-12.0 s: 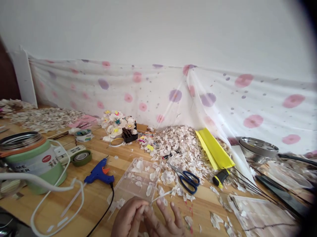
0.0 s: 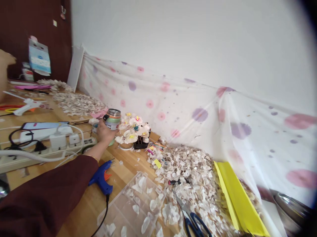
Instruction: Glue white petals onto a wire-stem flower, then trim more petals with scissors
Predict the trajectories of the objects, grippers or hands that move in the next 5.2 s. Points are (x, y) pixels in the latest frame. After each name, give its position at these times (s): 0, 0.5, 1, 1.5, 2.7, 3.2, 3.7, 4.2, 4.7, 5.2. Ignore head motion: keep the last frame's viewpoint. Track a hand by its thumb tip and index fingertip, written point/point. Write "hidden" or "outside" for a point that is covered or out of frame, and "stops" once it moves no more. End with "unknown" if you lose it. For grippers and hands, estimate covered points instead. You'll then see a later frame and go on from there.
green insulated bottle: hidden (104, 135) (140, 176) stops

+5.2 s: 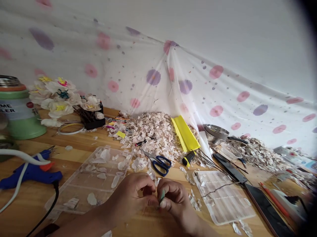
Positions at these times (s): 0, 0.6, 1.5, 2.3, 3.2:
wire flower stem with green bud: (161, 195) (165, 180) (161, 193) (162, 204) (168, 187)
left hand: (161, 197)/(152, 197) (161, 199)/(153, 197) (161, 208)/(153, 192) (159, 209)/(155, 193) (162, 199)/(155, 202)
right hand: (160, 202)/(161, 207) (166, 182)/(164, 193) (163, 185)/(161, 198) (161, 212)/(156, 212) (169, 188)/(167, 199)

